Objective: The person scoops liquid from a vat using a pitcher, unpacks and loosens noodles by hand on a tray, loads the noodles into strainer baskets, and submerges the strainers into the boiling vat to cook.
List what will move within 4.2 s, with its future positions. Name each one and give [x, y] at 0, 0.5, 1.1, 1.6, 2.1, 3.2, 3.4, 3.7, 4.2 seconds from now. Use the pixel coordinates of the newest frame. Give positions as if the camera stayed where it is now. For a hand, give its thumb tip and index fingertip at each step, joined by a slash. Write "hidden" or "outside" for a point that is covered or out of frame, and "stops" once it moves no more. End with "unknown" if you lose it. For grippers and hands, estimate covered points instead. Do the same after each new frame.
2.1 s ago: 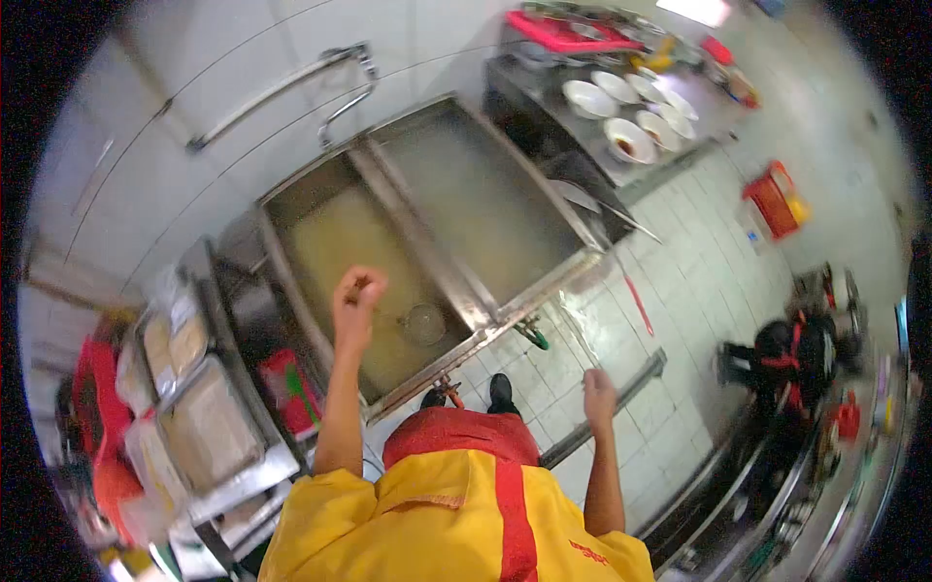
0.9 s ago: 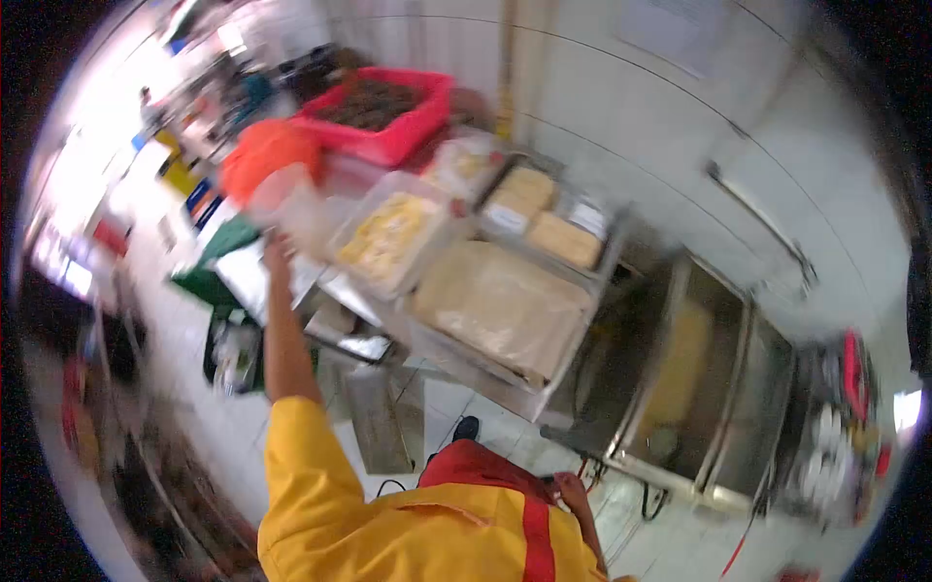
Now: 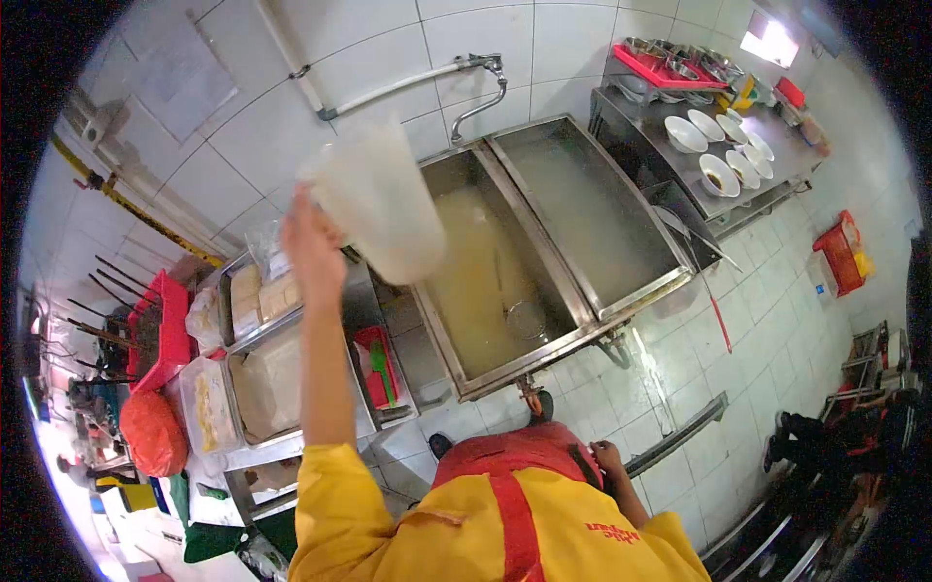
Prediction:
translucent plastic pitcher: [376, 201] [478, 232] [476, 258] [470, 263] [464, 223] [654, 150] [728, 239] [734, 287] [679, 264]
left hand: [301, 188]/[313, 214] [460, 185]/[454, 206] [452, 219]/[440, 230] [447, 219]/[441, 233] [446, 223]/[451, 246] [633, 100]/[615, 200] [720, 219]/[712, 258] [740, 237]/[739, 260] [696, 204]/[692, 220]
right hand: [590, 443]/[591, 450] [636, 461]/[634, 467] [626, 455]/[623, 460] [620, 454]/[618, 462] [620, 460]/[617, 467] [668, 444]/[665, 449] [697, 448]/[693, 451] [689, 476]/[685, 484] [695, 479]/[689, 485]

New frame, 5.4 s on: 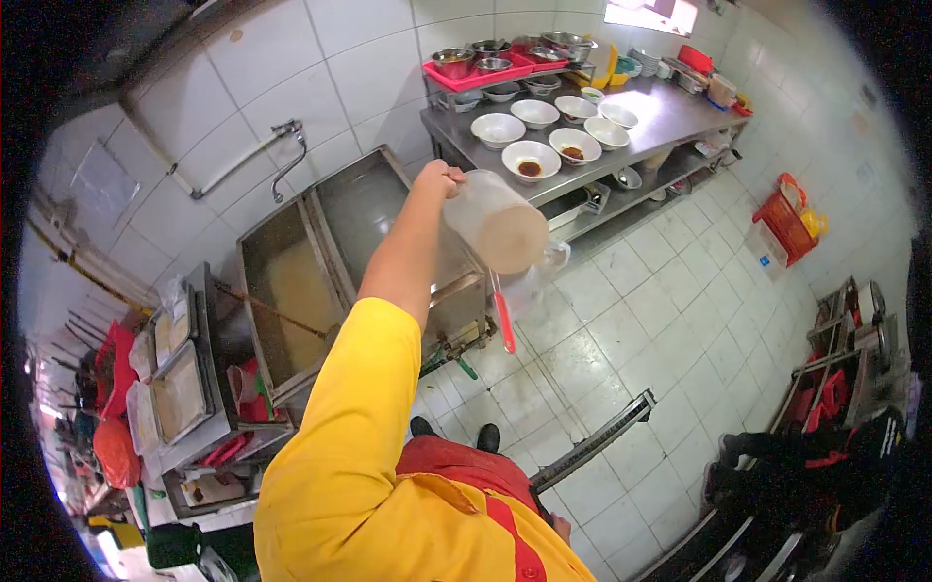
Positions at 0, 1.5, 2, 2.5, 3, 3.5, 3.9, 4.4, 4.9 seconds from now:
translucent plastic pitcher: [495, 221] [99, 490] [131, 506] [125, 491] stops
clear plastic bag of noodles: [179, 320] [179, 320] [179, 320] [179, 320] [191, 326] [151, 346] [168, 352] [173, 365] [170, 352]
portion of yellow noodles: hidden hidden hidden hidden hidden hidden hidden [164, 340] [129, 327]
left hand: [451, 169]/[447, 170] [105, 516]/[108, 515] [130, 522]/[130, 524] [131, 518]/[132, 522] [145, 499]/[147, 503] [152, 371]/[142, 361] [167, 356]/[160, 341] [166, 353]/[162, 339] [166, 348]/[160, 334]
right hand: [550, 512]/[547, 519] [259, 447]/[265, 442] [226, 448]/[239, 446] [164, 351]/[169, 344] [173, 289]/[185, 286] [154, 349]/[153, 344] [161, 357]/[164, 353] [168, 347]/[167, 337] [127, 319]/[130, 318]

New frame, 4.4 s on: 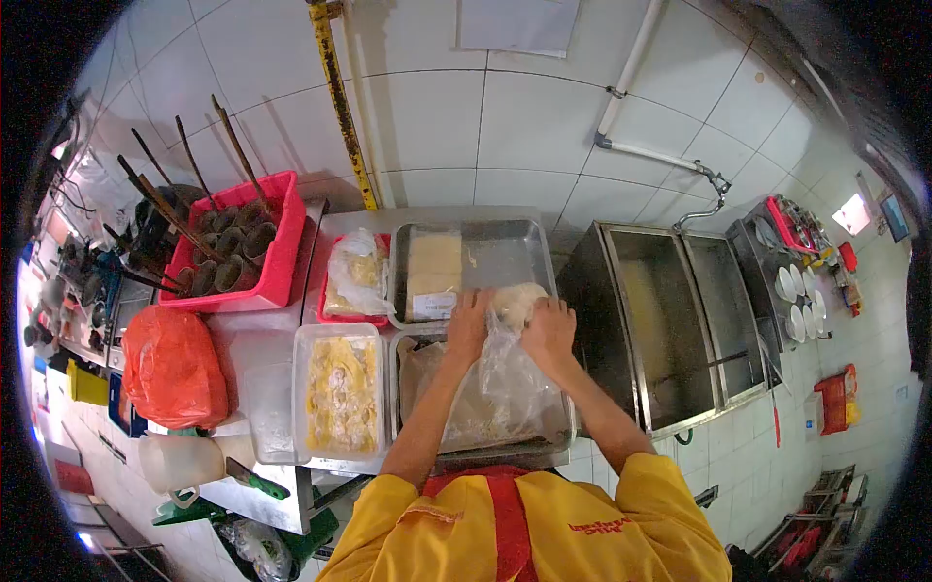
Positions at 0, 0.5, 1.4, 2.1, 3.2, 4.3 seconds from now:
clear plastic bag of noodles: [508, 346] [532, 332] [511, 300] [502, 262] [496, 267] [496, 267]
portion of yellow noodles: [518, 304] [556, 272] [494, 383] [495, 394] [498, 390] [482, 407]
left hand: [482, 315]/[488, 290] [524, 320]/[511, 288] [514, 322]/[508, 284] [500, 282]/[490, 248] [456, 393]/[452, 382] [442, 391]/[441, 386]
right hand: [532, 323]/[539, 307] [574, 261]/[577, 263] [486, 408]/[487, 383] [494, 407]/[507, 379] [488, 411]/[489, 383] [490, 423]/[487, 391]

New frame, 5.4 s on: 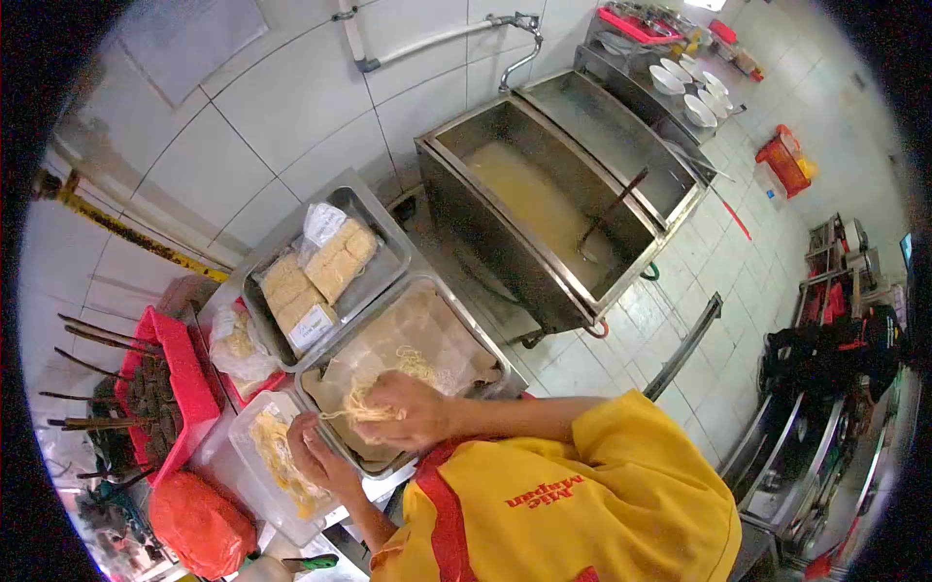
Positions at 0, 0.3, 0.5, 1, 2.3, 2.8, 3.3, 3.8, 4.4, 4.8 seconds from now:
portion of yellow noodles: [371, 406] [377, 408] [407, 372] [407, 379] [303, 410] [379, 394] [380, 409] [401, 339] [409, 347] [406, 350]
left hand: [307, 430]/[315, 422] [304, 432]/[313, 421] [303, 432]/[314, 421] [303, 436]/[312, 424] [376, 400]/[364, 373] [370, 422]/[345, 385] [377, 435]/[357, 411] [372, 434]/[342, 416] stops
right hand: [388, 421]/[357, 410] [389, 418]/[356, 402] [391, 424]/[358, 404] [404, 413]/[379, 393] [326, 413]/[266, 395] [391, 396]/[368, 361] [395, 408]/[357, 383] [391, 390]/[366, 383] [428, 377]/[388, 353] [432, 354]/[402, 342]

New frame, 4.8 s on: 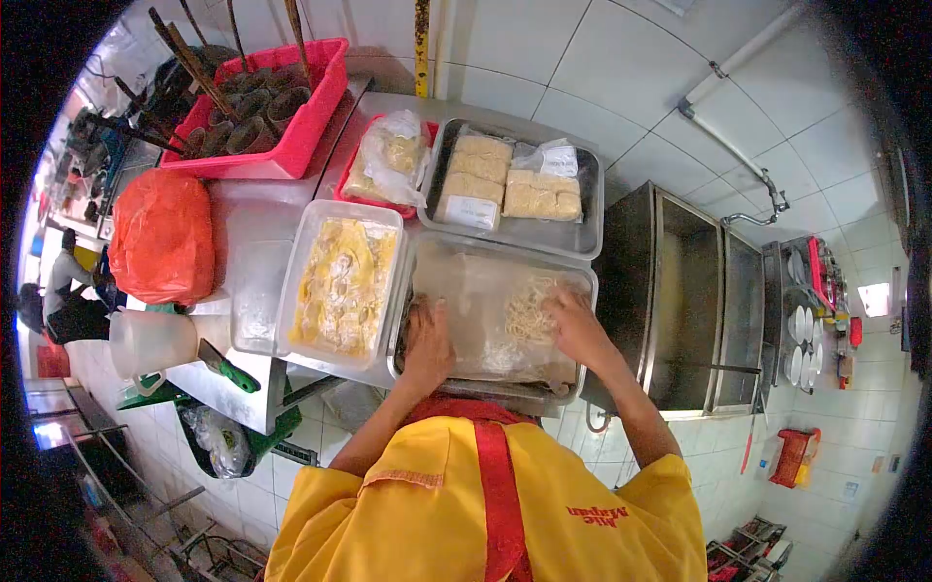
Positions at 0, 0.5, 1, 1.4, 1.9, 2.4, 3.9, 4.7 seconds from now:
left hand: [443, 340]/[439, 302] [450, 343]/[444, 303] [461, 347]/[454, 307] [462, 350]/[457, 311] [464, 356]/[457, 315] [484, 342]/[471, 306] [493, 356]/[482, 341] [476, 360]/[475, 348]
right hand: [550, 335]/[541, 305] [535, 321]/[525, 298] [510, 327]/[516, 294] [540, 292]/[551, 281] [507, 318]/[519, 291] [633, 419]/[644, 424] [598, 440]/[595, 445] [550, 374]/[564, 330]

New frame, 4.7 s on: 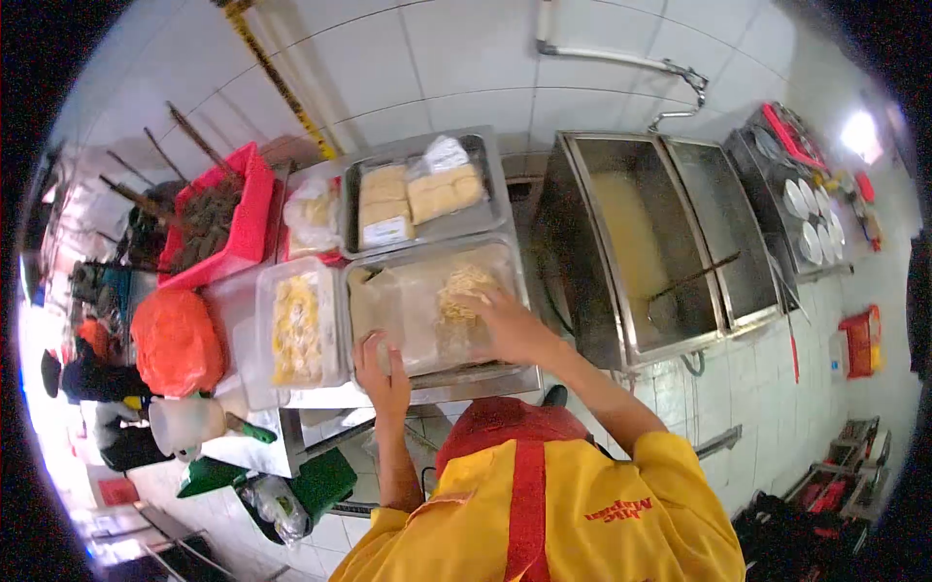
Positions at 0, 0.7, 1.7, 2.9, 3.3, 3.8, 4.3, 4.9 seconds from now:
long-handled strainer basket: [663, 308] [663, 308] [663, 308] [696, 299] [705, 303] [690, 296] [679, 301] [665, 309]
portion of yellow noodles: [465, 292] [475, 284] [709, 411] [728, 298] [746, 297] [725, 289] hidden hidden
long thin metal utensil: hidden hidden [802, 302] [802, 302] [797, 294] [809, 305] [770, 314] [715, 294]
left hand: [392, 348]/[385, 336] [383, 366]/[378, 358] [732, 274]/[730, 255] [788, 230]/[772, 248] [797, 241]/[781, 265] [775, 249]/[763, 269] [754, 247]/[741, 270] [747, 262]/[732, 282]
right hand: [479, 342]/[470, 295] [448, 282]/[452, 278] [747, 382]/[737, 383] [787, 304]/[787, 302] [805, 317]/[807, 315] [817, 320]/[817, 315] [793, 332]/[784, 322] [725, 305]/[725, 306]

